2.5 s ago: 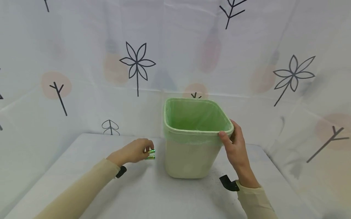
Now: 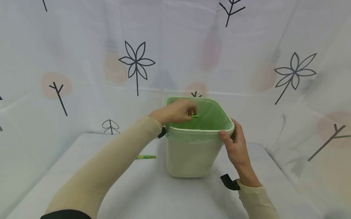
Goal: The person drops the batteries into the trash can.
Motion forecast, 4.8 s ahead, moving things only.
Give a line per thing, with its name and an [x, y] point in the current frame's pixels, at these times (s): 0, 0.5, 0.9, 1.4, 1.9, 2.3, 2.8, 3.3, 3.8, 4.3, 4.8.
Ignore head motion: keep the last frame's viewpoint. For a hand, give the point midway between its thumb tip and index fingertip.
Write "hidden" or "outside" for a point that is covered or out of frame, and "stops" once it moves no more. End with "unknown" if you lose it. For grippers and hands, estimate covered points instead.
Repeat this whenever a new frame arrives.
left hand: [198, 116] [198, 117] [197, 116] [186, 115] [165, 113] [157, 126] [153, 144] [149, 155] [148, 159] [147, 163] [146, 164]

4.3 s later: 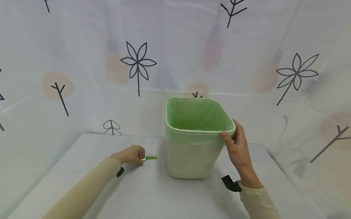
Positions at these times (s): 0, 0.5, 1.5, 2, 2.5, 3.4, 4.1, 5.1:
green and gold battery: [143, 160] [143, 161] [144, 135] [151, 113] [172, 106] [189, 119] [191, 122] hidden
left hand: [148, 163] [147, 164] [148, 138] [155, 115] [175, 108] [194, 120] [196, 123] [186, 116]

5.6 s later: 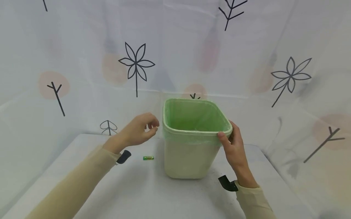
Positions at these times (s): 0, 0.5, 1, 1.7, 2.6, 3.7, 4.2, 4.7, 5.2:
green and gold battery: [149, 158] [149, 158] [150, 157] [150, 157] [151, 160] [145, 140] [146, 119] [167, 103] [186, 114]
left hand: [162, 129] [158, 153] [157, 159] [156, 159] [156, 162] [150, 143] [152, 122] [172, 105] [191, 116]

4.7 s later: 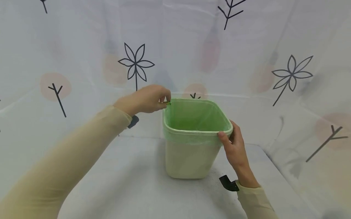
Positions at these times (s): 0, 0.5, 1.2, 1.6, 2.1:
green and gold battery: [166, 103] [186, 113] [191, 120] [191, 120] hidden
left hand: [172, 105] [191, 115] [197, 121] stops

